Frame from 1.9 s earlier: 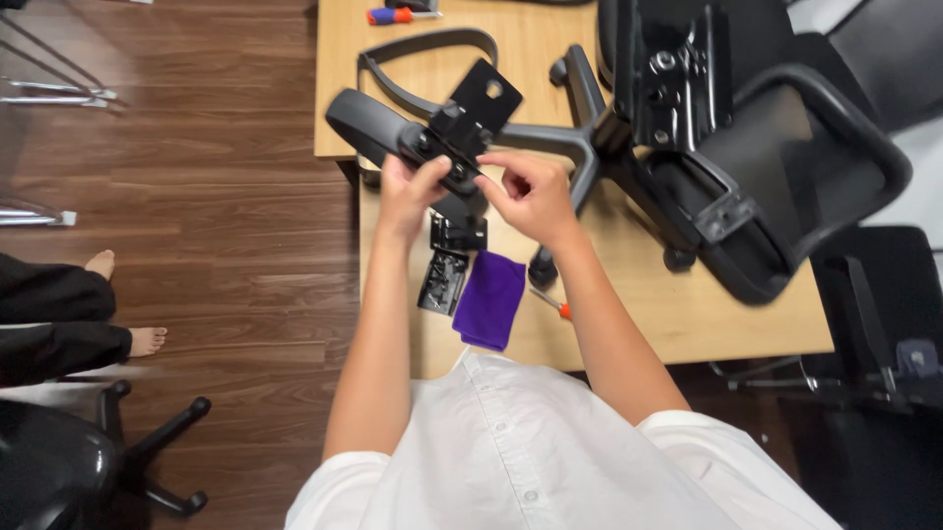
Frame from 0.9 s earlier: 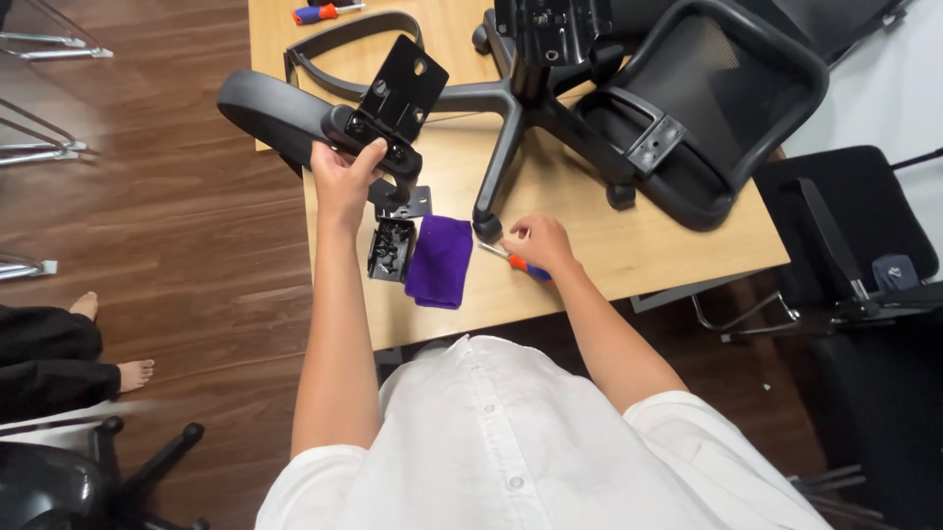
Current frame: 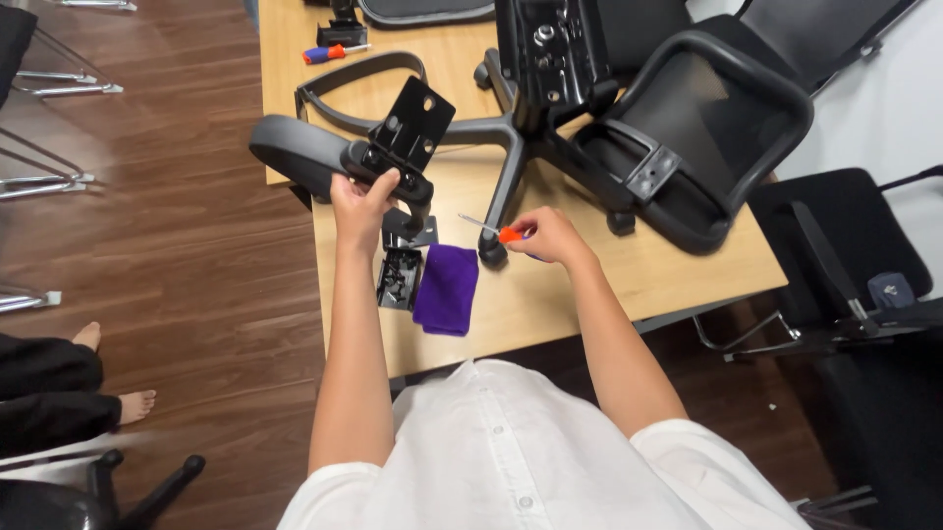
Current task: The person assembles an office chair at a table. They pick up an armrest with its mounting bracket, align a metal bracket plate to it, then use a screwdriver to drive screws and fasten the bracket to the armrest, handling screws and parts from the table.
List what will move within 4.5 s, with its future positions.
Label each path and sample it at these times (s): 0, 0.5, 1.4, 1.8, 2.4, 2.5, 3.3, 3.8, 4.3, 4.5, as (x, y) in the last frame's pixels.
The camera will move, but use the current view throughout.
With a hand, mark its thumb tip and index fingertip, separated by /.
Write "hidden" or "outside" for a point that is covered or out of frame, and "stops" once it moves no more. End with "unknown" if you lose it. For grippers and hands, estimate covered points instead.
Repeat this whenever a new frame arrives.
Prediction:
orange and blue screwdriver: (507, 234) (487, 147) (312, 61) (322, 68) (330, 66) (328, 69) (332, 71) (333, 75) (337, 79) (328, 70)
right hand: (510, 247)/(513, 232) (498, 176)/(502, 140) (326, 71)/(344, 5) (331, 79)/(345, 17) (337, 79)/(351, 17) (335, 84)/(348, 21) (340, 86)/(325, 22) (341, 91)/(324, 24) (347, 99)/(333, 28) (360, 93)/(330, 26)

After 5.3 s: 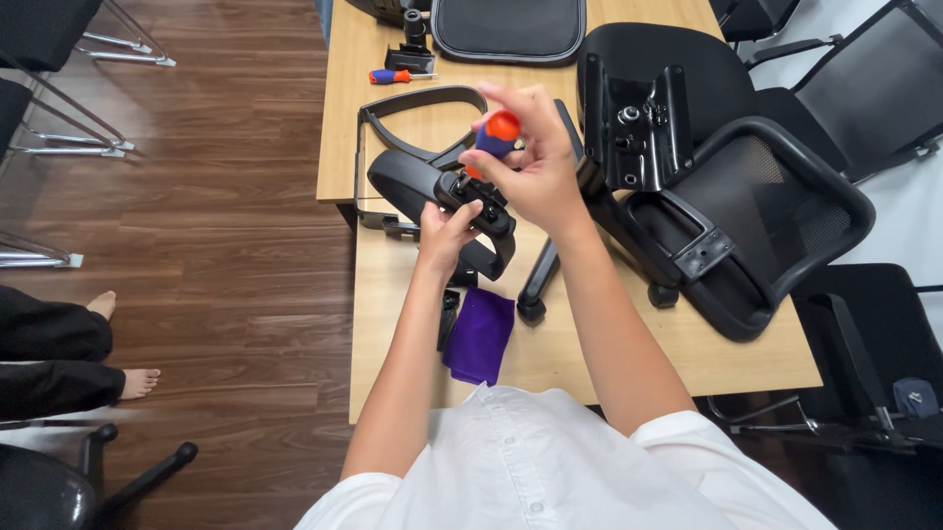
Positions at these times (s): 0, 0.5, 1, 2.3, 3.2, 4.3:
right hand: (468, 156)/(479, 89) (470, 157)/(479, 88) (479, 156)/(486, 83) (469, 157)/(477, 106) (491, 160)/(485, 96) (496, 156)/(491, 94)

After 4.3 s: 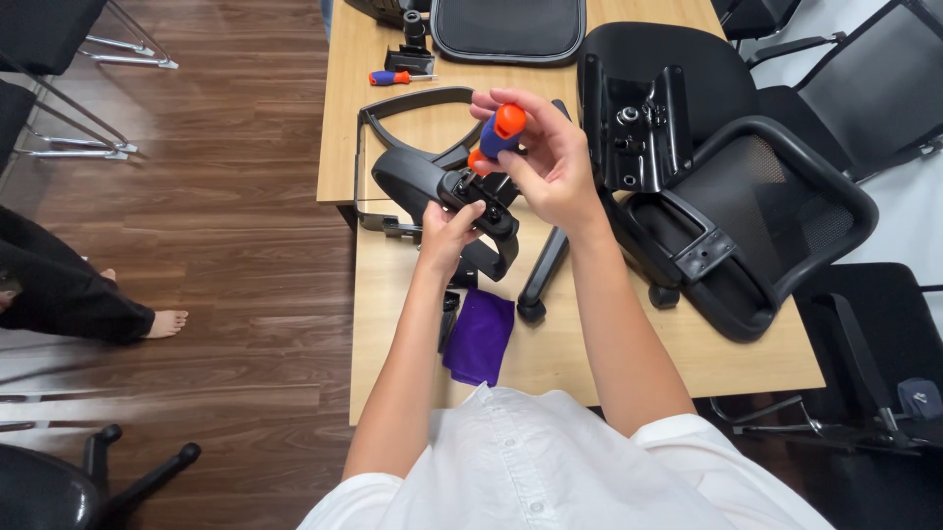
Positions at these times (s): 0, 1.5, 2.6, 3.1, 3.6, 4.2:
black loop armrest with metal bracket: (442, 190) (445, 190) (444, 188) (432, 183) stops
orange and blue screwdriver: (488, 152) (492, 153) (480, 153) (505, 139) (482, 155) (480, 157)
left hand: (479, 202)/(467, 191) (483, 202)/(475, 188) (481, 200)/(472, 188) (439, 183)/(441, 174) (449, 179)/(442, 173) (452, 182)/(447, 177)
right hand: (498, 156)/(493, 94) (478, 161)/(491, 96) (488, 159)/(490, 101) (511, 143)/(537, 68) (487, 161)/(495, 92) (482, 162)/(486, 97)

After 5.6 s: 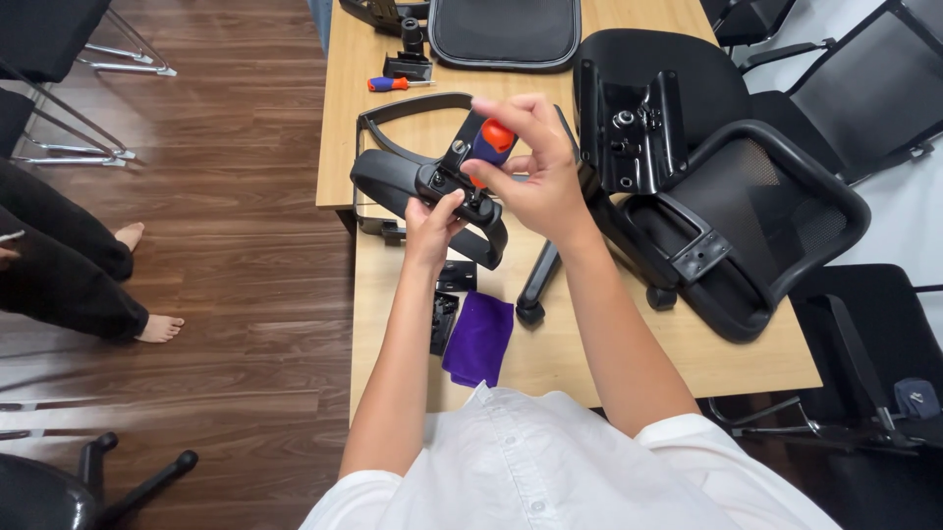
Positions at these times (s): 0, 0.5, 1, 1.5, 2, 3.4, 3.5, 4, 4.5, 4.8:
orange and blue screwdriver: (485, 163) (486, 162) (484, 164) (485, 166) (486, 168) (499, 173) stops
right hand: (470, 169)/(479, 105) (476, 172)/(477, 106) (477, 179)/(475, 113) (479, 177)/(482, 114) (485, 180)/(487, 113) (481, 184)/(493, 130) (493, 182)/(494, 128) (493, 179)/(492, 132) (496, 176)/(497, 132) (501, 176)/(494, 118)

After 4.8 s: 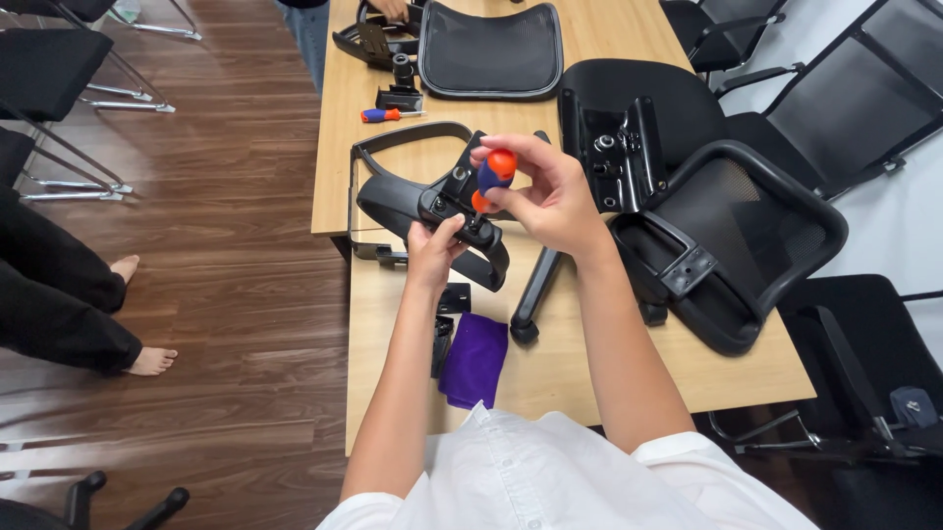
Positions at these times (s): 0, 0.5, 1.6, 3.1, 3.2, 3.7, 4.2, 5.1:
black loop armrest with metal bracket: (430, 208) (431, 208) (433, 208) (414, 177) (410, 175) (404, 169) (404, 171) (410, 173)
orange and blue screwdriver: (488, 190) (489, 188) (497, 190) (518, 192) (518, 200) (517, 237) (514, 240) (519, 217)
left hand: (459, 215)/(451, 208) (459, 215)/(453, 208) (462, 215)/(454, 208) (460, 202)/(442, 190) stops
right hand: (491, 195)/(482, 140) (494, 193)/(484, 141) (510, 190)/(493, 141) (531, 197)/(543, 155) (537, 209)/(551, 167) (519, 249)/(523, 230) (519, 252)/(521, 238) (526, 231)/(525, 206)

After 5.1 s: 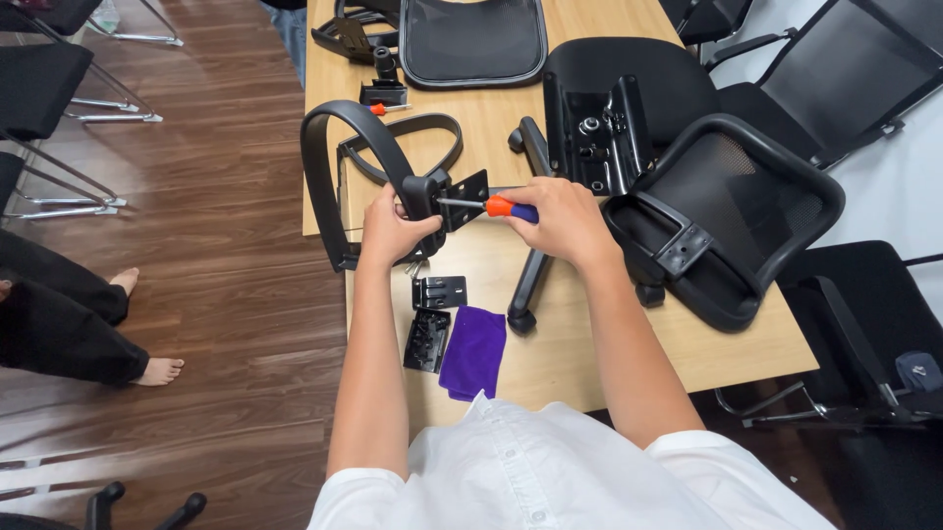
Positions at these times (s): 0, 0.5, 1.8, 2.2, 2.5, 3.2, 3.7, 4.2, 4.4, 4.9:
black loop armrest with metal bracket: (386, 169) (385, 167) (381, 158) (405, 105) (423, 90) (447, 91) (452, 110) (452, 110) (453, 97) (453, 97)
orange and blue screwdriver: (497, 208) (494, 211) (512, 203) (510, 191) (504, 181) (503, 169) (498, 178) (487, 172) stops
left hand: (436, 221)/(418, 188) (436, 223)/(417, 192) (434, 211)/(414, 175) (452, 160)/(438, 126) (455, 146)/(457, 121) (478, 137)/(477, 120) (481, 167)/(484, 143) (478, 163)/(481, 138) (458, 134)/(450, 125) (433, 202)/(424, 189)
right hand: (505, 221)/(503, 196) (500, 224)/(504, 205) (509, 218)/(516, 199) (505, 200)/(513, 190) (501, 185)/(507, 177) (500, 173)/(504, 171) (494, 182)/(496, 181) (484, 178)/(486, 177) stops

